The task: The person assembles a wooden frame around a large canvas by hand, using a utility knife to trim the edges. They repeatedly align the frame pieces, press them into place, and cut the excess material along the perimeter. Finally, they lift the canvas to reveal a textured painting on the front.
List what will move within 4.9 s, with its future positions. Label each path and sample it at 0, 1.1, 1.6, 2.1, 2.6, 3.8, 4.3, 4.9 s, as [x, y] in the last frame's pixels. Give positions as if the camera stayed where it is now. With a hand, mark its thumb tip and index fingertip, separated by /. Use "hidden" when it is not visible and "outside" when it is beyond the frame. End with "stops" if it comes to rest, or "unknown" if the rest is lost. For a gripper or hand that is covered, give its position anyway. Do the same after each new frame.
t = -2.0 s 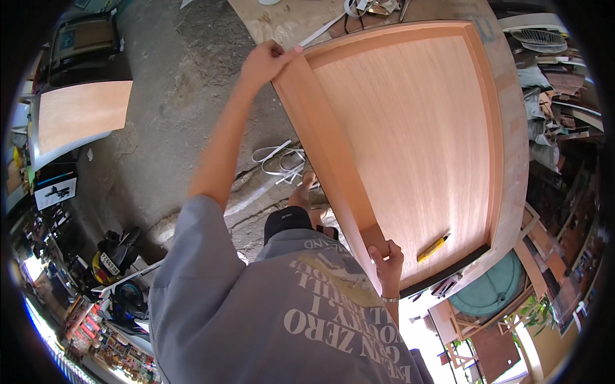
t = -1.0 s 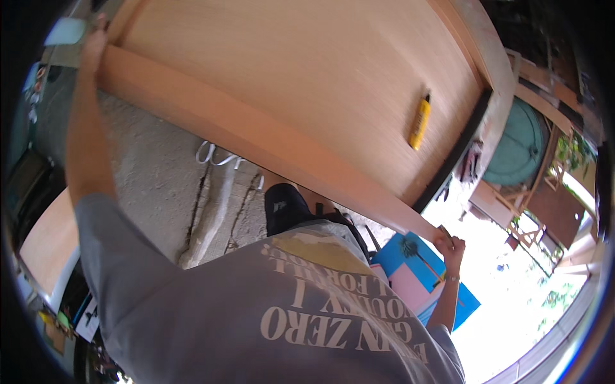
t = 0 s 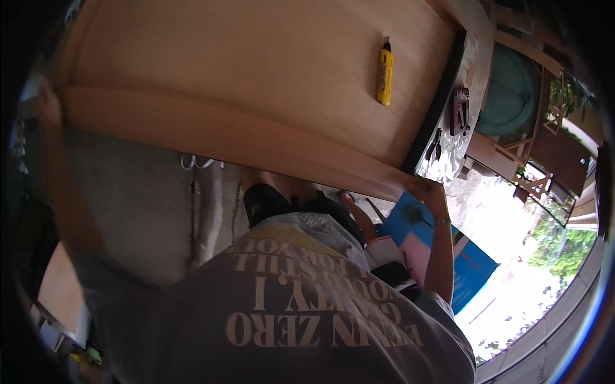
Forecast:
yellow utility knife: [384, 73] [384, 73] [384, 73] [384, 73] [381, 73] [415, 214] [392, 198] [394, 200]
roll of brown tape: [421, 185] [399, 174] [387, 180] [390, 192] hidden [399, 186] stops
long strip of brown tape: [250, 139] [267, 137] [261, 143] [226, 139] [196, 128] [277, 155] [335, 175] [335, 175]
left hand: [50, 90]/[49, 83] [301, 200]/[295, 184] [309, 170]/[305, 161] [127, 116]/[91, 142] [67, 88]/[66, 87] [328, 188]/[339, 158] [404, 166]/[419, 151] [404, 165]/[417, 151]
right hand: [410, 185]/[416, 185] [397, 181]/[404, 184] [388, 185]/[392, 186] [392, 183]/[400, 176] [369, 86]/[395, 79] [400, 214]/[404, 211] [379, 199]/[387, 194] [381, 201]/[388, 194]

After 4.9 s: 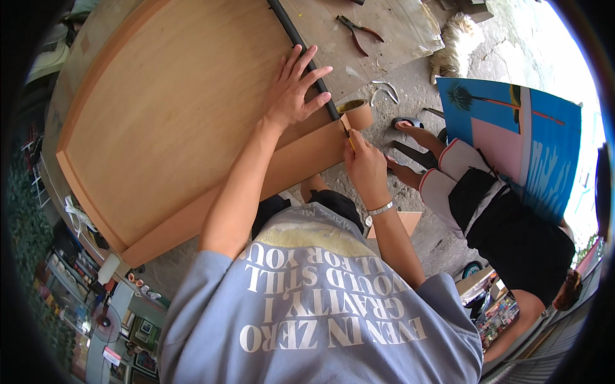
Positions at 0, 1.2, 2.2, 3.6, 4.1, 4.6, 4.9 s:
yellow utility knife: [350, 138] [434, 72] [348, 138] [243, 160] [164, 277] [169, 285] [149, 267]
roll of brown tape: [356, 113] [404, 81] [347, 17] stops
long strip of brown tape: [269, 175] [269, 175] [227, 199] [187, 224] [190, 228] [185, 228] [186, 232]
left hand: [330, 95]/[330, 68] [331, 98]/[327, 69] [331, 125]/[324, 123] [138, 268]/[141, 263] [158, 262]/[157, 259] [141, 245]/[139, 244] [143, 251]/[143, 247]
right hand: [349, 145]/[351, 133] [414, 77]/[419, 72] [353, 154]/[357, 139] [243, 172]/[243, 155] [165, 277]/[165, 265] [172, 289]/[169, 279] [153, 274]/[151, 263]

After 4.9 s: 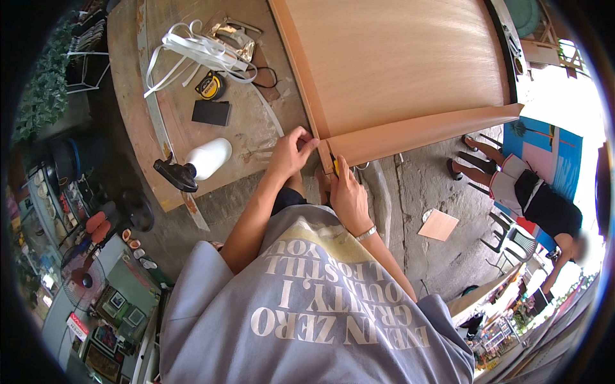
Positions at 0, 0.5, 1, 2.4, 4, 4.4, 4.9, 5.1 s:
yellow utility knife: [334, 163] [331, 160] [340, 187] [369, 60] stops
left hand: [319, 141]/[308, 141] [320, 144]/[312, 143] [322, 144]/[313, 143] [378, 165]/[371, 147] [431, 136]/[414, 92] [429, 138]/[412, 92] [433, 137]/[415, 93] [435, 137]/[417, 92]
right hand: [334, 176]/[344, 156] [325, 170]/[337, 153] [335, 195]/[344, 176] [387, 165]/[382, 156] [467, 129]/[465, 125] [505, 119]/[505, 115] [469, 128]/[467, 123] [443, 134]/[440, 129]

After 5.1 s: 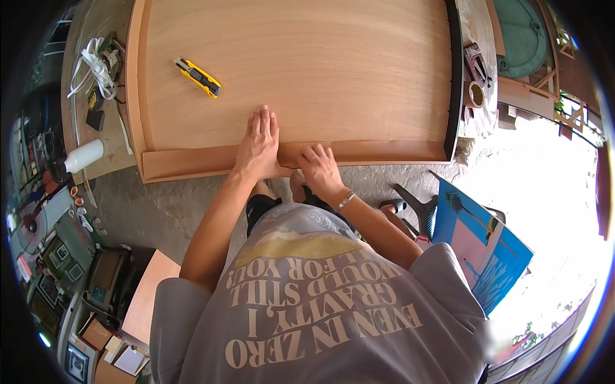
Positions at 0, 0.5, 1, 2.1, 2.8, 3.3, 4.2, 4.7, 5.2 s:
long strip of brown tape: [296, 155] [302, 156] [301, 157] [249, 150] [269, 156] [263, 159] [261, 160] [264, 161] [294, 161]
left hand: [289, 171]/[271, 112] [288, 170]/[269, 114] [289, 171]/[270, 115] [320, 156]/[300, 120] [323, 153]/[303, 120] [322, 156]/[304, 123] [318, 158]/[303, 127] [309, 169]/[298, 118] [296, 168]/[286, 117]
right hand: [305, 169]/[303, 162] [417, 164]/[415, 154] [417, 165]/[414, 157] [223, 175]/[226, 170] [191, 181]/[186, 173] [179, 180]/[177, 175] [176, 179]/[176, 174] [320, 156]/[314, 143] [306, 168]/[304, 157]

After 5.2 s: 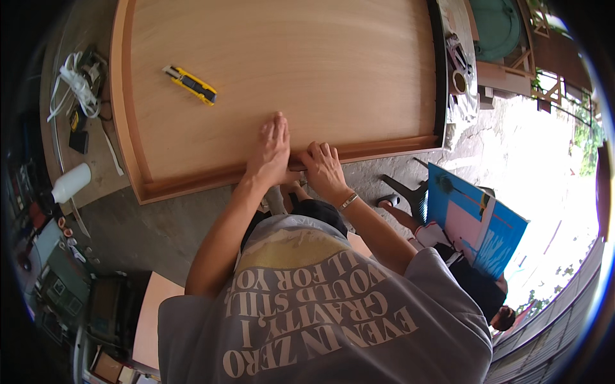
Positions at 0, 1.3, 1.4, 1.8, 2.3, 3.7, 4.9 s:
long strip of brown tape: [296, 163] [344, 154] stops
left hand: [297, 170]/[284, 119] [284, 172]/[276, 118] [284, 172]/[276, 118] [284, 172]/[277, 119] [290, 172]/[278, 120] [321, 138]/[307, 115] [319, 153]/[306, 122]
right hand: [308, 168]/[305, 158] [432, 151]/[432, 145] [432, 152]/[432, 145] [391, 158]/[393, 147] [294, 167]/[294, 160] [227, 184]/[225, 172] [176, 204]/[165, 186]

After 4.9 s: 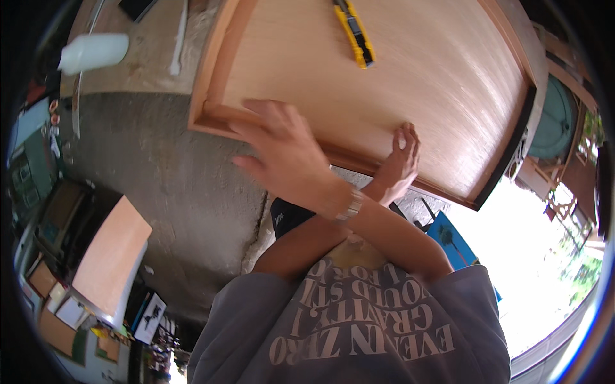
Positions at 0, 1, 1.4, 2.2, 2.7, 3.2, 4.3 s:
left hand: [403, 168]/[409, 135] [377, 174]/[410, 130] [378, 174]/[409, 129] [378, 176]/[411, 132] [386, 171]/[407, 132] [387, 182]/[408, 134] [396, 163]/[406, 141]
right hand: [248, 158]/[244, 127] [426, 191]/[427, 181] [454, 201]/[458, 193] [432, 204]/[443, 194] [395, 184]/[395, 171] [405, 193]/[412, 181] [335, 186]/[349, 169]

